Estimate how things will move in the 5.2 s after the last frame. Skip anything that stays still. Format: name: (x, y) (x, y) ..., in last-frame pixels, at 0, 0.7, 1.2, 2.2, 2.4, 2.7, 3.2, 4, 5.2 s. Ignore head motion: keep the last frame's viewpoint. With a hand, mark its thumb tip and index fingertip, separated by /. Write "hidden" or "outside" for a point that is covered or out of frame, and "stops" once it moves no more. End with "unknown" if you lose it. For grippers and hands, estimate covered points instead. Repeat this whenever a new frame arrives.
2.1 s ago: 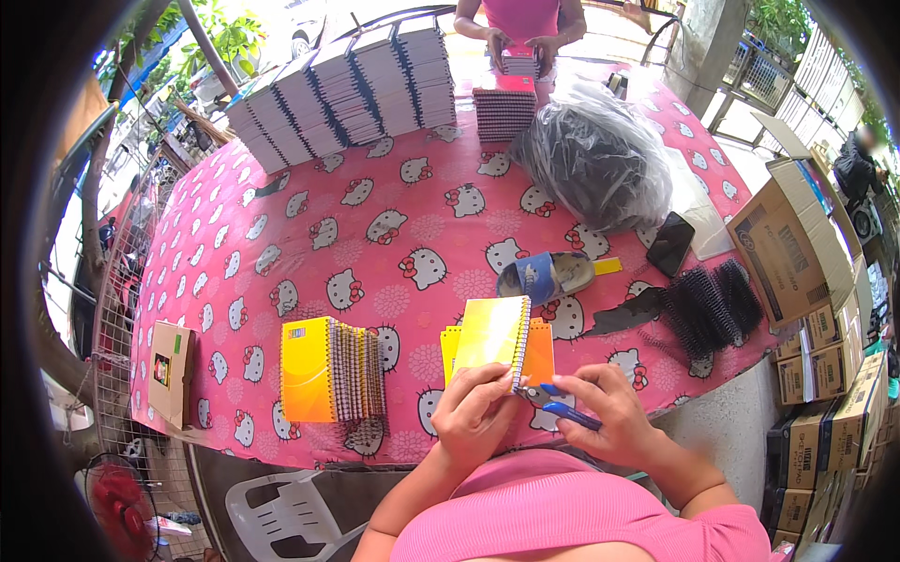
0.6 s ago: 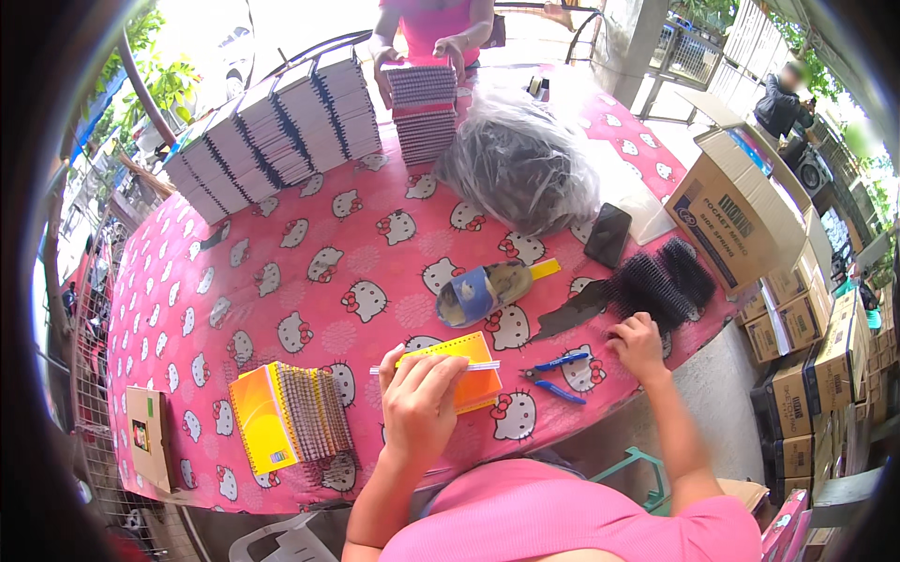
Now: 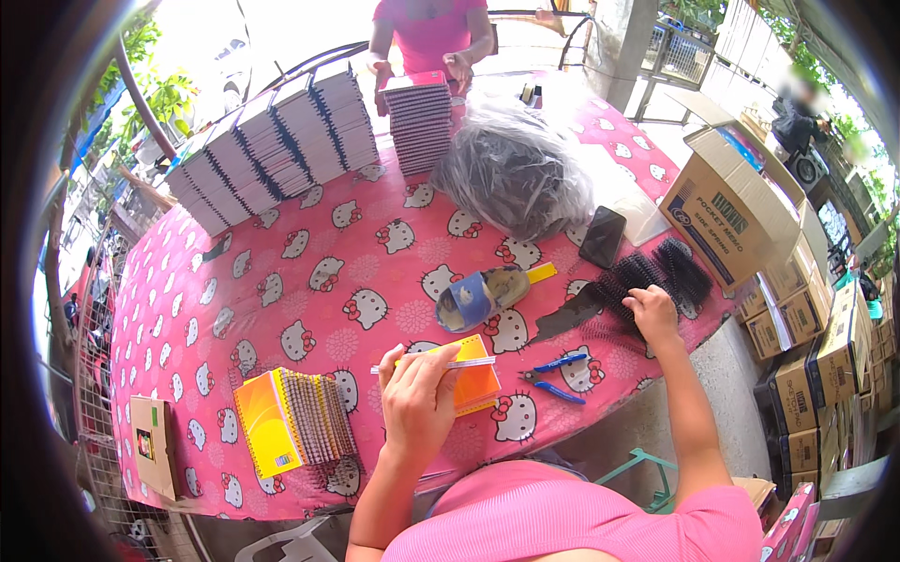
blue slide sandal: (481, 296) (481, 296) (481, 296) (506, 310) (503, 310) (508, 285) (490, 299) (474, 316) (496, 313)
yellow-orange notebook: (447, 365) (438, 362) (438, 361) (437, 364) (439, 359) (441, 361) (449, 346) (450, 349) (454, 358)
black spiral coil: (631, 299) (535, 338) (517, 346) (521, 361) (521, 356) (526, 354) (533, 320) (501, 336) (527, 343)
left hand: (458, 366)/(456, 360) (472, 360)/(459, 356) (469, 365)/(455, 354) (469, 368)/(448, 359) (467, 365)/(445, 339) (454, 368)/(433, 332) (448, 350)/(435, 335) (450, 354)/(437, 348) (457, 363)/(435, 355)
right hand: (623, 301)/(631, 298) (523, 348)/(517, 332) (503, 351)/(498, 337) (517, 295)/(517, 281) (525, 300)/(522, 280) (509, 309)/(507, 287) (525, 300)/(517, 278) (488, 344)/(484, 331) (528, 307)/(521, 283)

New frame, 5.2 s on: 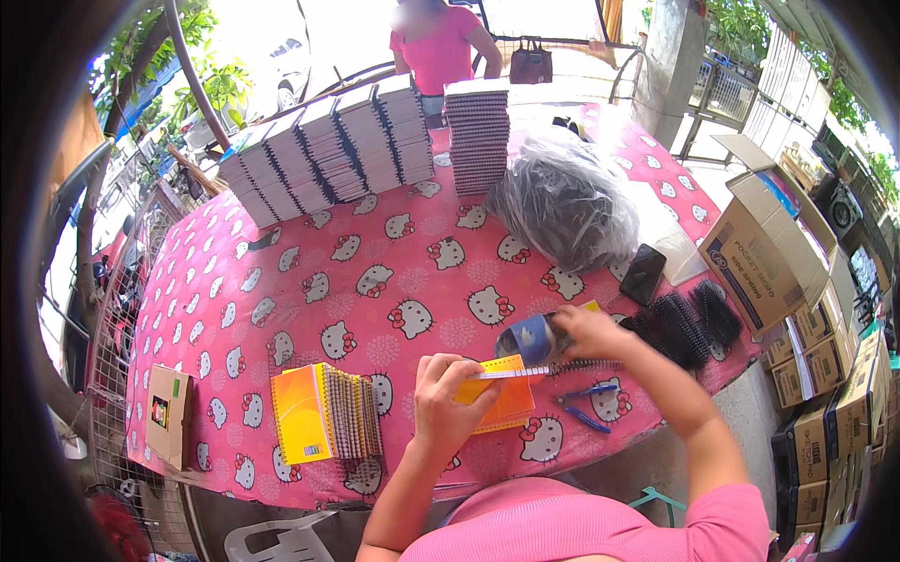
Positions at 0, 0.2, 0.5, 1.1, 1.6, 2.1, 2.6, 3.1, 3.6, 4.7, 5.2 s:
blue-handled pliers: (581, 405) (581, 405) (581, 405) (581, 405) (581, 405) (560, 423) (520, 432) (580, 431) hidden (593, 420) (593, 420)
blue slide sandal: (536, 339) (540, 308) (560, 308) (490, 330) (524, 332) stops
yellow-orange notebook: (492, 377) (491, 377) (492, 375) (487, 375) (484, 371) (465, 385) (468, 383) (457, 376) (282, 406) (302, 413) (302, 413)
yellow-orange notebook: (503, 398) (503, 398) (503, 398) (503, 398) (503, 398) (503, 398) (503, 398) (503, 398) (503, 398) (485, 383) (488, 380)
black spiral coil: (565, 368) (565, 367) (548, 369) (504, 374) (498, 364) (489, 382) (494, 381) (473, 372) (319, 406) (325, 412) (325, 412)
left hand: (497, 381)/(478, 370) (495, 380)/(476, 370) (494, 381)/(476, 369) (450, 389)/(438, 362) (455, 386)/(439, 373) (486, 418)/(475, 413) (489, 416)/(481, 410) (464, 406)/(456, 402) (264, 487)/(247, 452) (453, 405)/(411, 363) (435, 400)/(424, 373)
right hand: (566, 336)/(562, 312) (557, 325)/(560, 298) (551, 341)/(537, 310) (508, 342)/(490, 309) (553, 349)/(549, 317) (554, 439)/(557, 405) (522, 443)/(523, 408) (576, 437)/(577, 409) (299, 377)/(284, 347) (515, 372)/(520, 355) (518, 368)/(520, 344)

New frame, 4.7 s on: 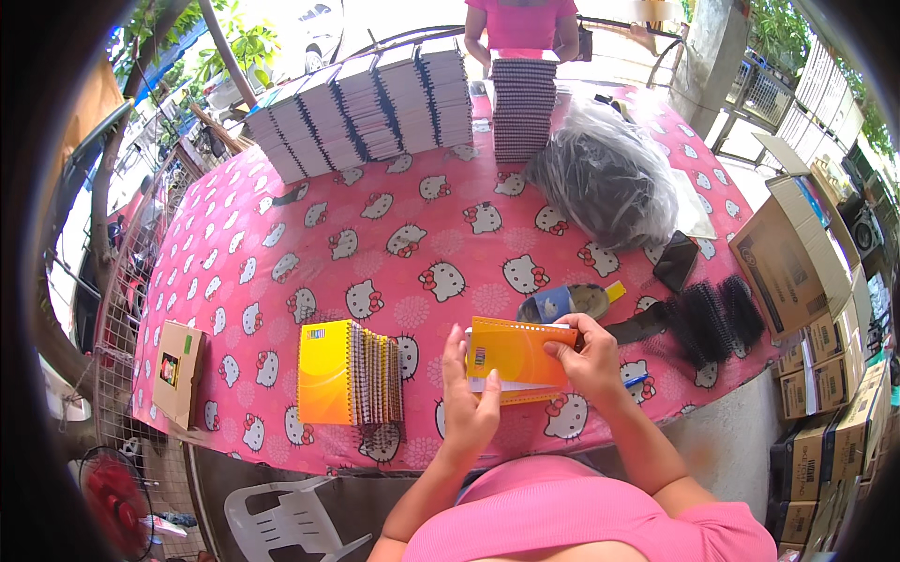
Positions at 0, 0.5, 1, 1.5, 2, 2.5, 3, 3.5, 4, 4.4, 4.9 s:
black spiral coil: hidden hidden hidden hidden hidden hidden hidden (678, 320) (601, 357) (584, 358) (574, 357)
left hand: (487, 373)/(448, 326) (466, 367)/(457, 337) (455, 369)/(450, 350) (455, 375)/(450, 355) (451, 376)/(446, 356) (478, 349)/(466, 323) (496, 361)/(482, 332) (524, 357)/(522, 349) (536, 365)/(529, 355) (536, 365)/(525, 355) (529, 370)/(526, 357)
right hand: (550, 344)/(557, 326) (553, 340)/(558, 316) (504, 396)/(481, 372) (511, 394)/(489, 381) (514, 394)/(488, 383) (527, 381)/(514, 363) (526, 360)/(540, 339) (673, 325)/(682, 318) (583, 357)/(579, 339) (572, 360)/(561, 346) (557, 368)/(565, 348)

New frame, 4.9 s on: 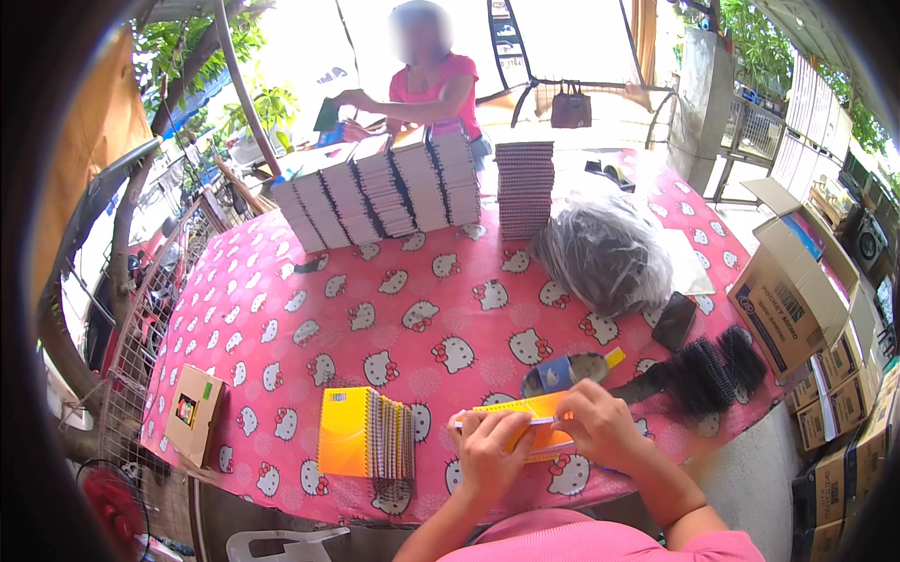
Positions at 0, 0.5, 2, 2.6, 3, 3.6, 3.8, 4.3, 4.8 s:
blue-handled pliers: (616, 455) (616, 455) (616, 455) (616, 455) (620, 451) (568, 463) (558, 472) (604, 466) hidden
blue slide sandal: (565, 374) (565, 374) (546, 382) (563, 377) stops
yellow-orange notebook: (509, 421) (510, 428) (505, 422) (516, 398) (532, 432) (530, 422) (532, 424) (351, 440) (341, 433)
black spiral coil: (570, 419) (567, 422) (527, 420) (524, 391) (559, 432) (550, 425) (553, 426) (324, 426) hidden
left hand: (530, 431)/(526, 420) (532, 432)/(527, 417) (476, 420)/(464, 399) (494, 421)/(479, 409) (537, 475)/(541, 461) (536, 466)/(534, 448) (532, 463)/(537, 450) (313, 463)/(314, 469) (329, 454)/(305, 452)
right hand: (554, 428)/(561, 411) (569, 412)/(568, 398) (541, 379)/(541, 359) (595, 420)/(602, 382) (620, 469)/(626, 444) (568, 489)/(574, 452) (574, 487)/(562, 479) (603, 443)/(614, 422) (589, 387)/(598, 369)

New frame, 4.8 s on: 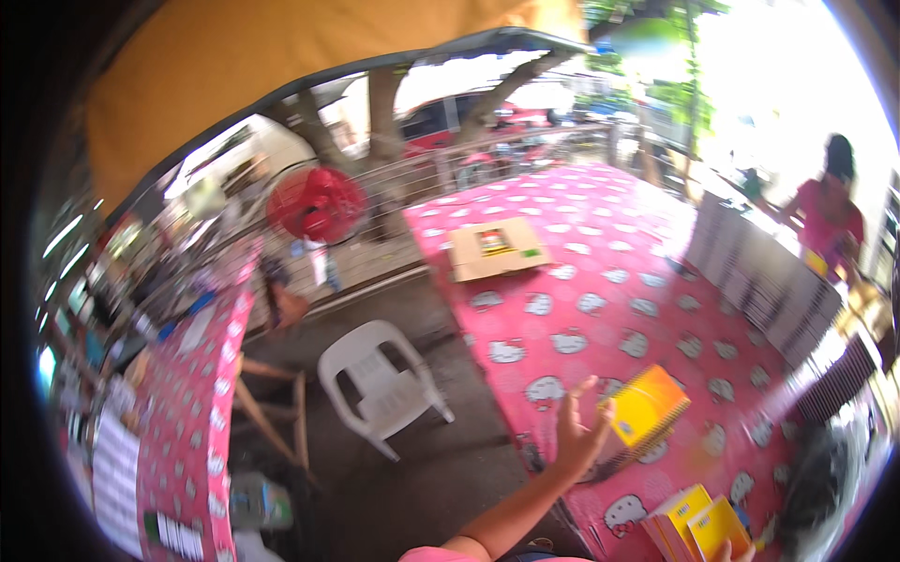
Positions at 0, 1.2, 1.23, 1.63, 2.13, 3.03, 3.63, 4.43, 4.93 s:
yellow-orange notebook: (719, 530) (692, 522) (686, 522) (705, 529) (704, 522) (702, 510) stops
black spiral coil: hidden hidden hidden hidden hidden hidden outside (731, 559) (740, 554)
right hand: (728, 551)/(741, 547) (702, 520)/(716, 519) (698, 524)/(715, 523) (679, 534)/(701, 525) outside outside outside (727, 556)/(733, 544) (732, 553)/(744, 541)

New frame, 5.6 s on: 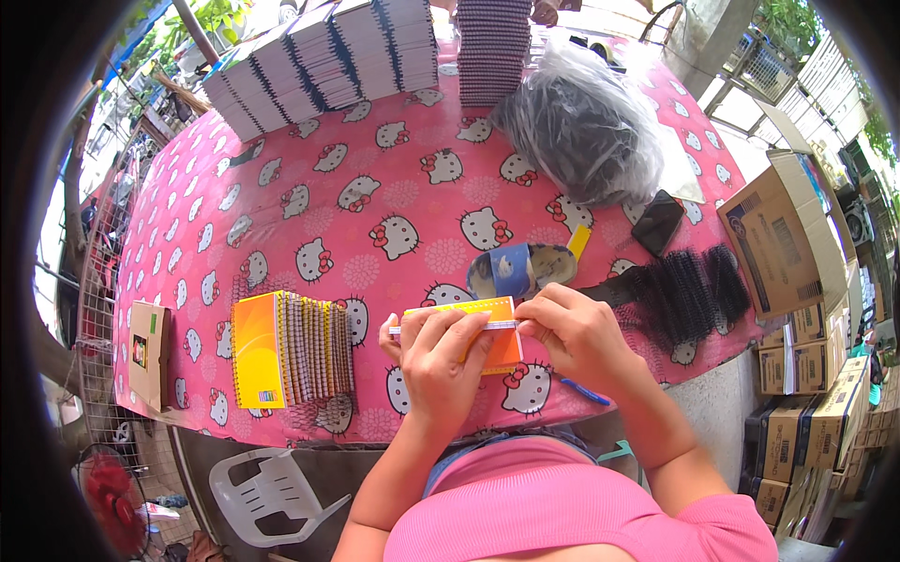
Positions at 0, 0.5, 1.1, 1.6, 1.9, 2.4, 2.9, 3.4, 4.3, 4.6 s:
blue-handled pliers: (582, 389) (582, 389) (582, 389) (582, 389) (582, 389) (583, 370) (513, 402) (576, 370) (607, 357) (607, 357)
blue slide sandal: (520, 270) (525, 254) (603, 271) (474, 263) (514, 231) (515, 258) stops
yellow-orange notebook: (453, 327) (465, 327) (466, 319) (466, 325) (474, 320) (464, 330) (460, 338) (218, 436) (264, 365) (264, 365)
yellow-orange notebook: (485, 337) (485, 337) (485, 337) (485, 337) (485, 337) (485, 337) (485, 337) (485, 337) (466, 343) (471, 314)
black spiral coil: (541, 323) (577, 326) (505, 316) (491, 323) (490, 305) (498, 329) (495, 334) (232, 437) (290, 359) (290, 359)
left hand: (487, 336)/(479, 316) (493, 339)/(482, 320) (465, 330)/(447, 298) (427, 322)/(415, 294) (436, 330)/(422, 311) (494, 374)/(482, 371) (480, 381)/(477, 372) (163, 410)/(141, 382) (449, 361)/(399, 316) (483, 349)/(480, 327)
right hand: (522, 328)/(527, 311) (556, 271)/(557, 246) (545, 263)/(538, 242) (500, 274)/(476, 241) (546, 252)/(545, 218) (568, 387)/(576, 355) (515, 408)/(508, 390) (555, 356)/(571, 331) (498, 346)/(512, 334) (524, 333)/(534, 309)

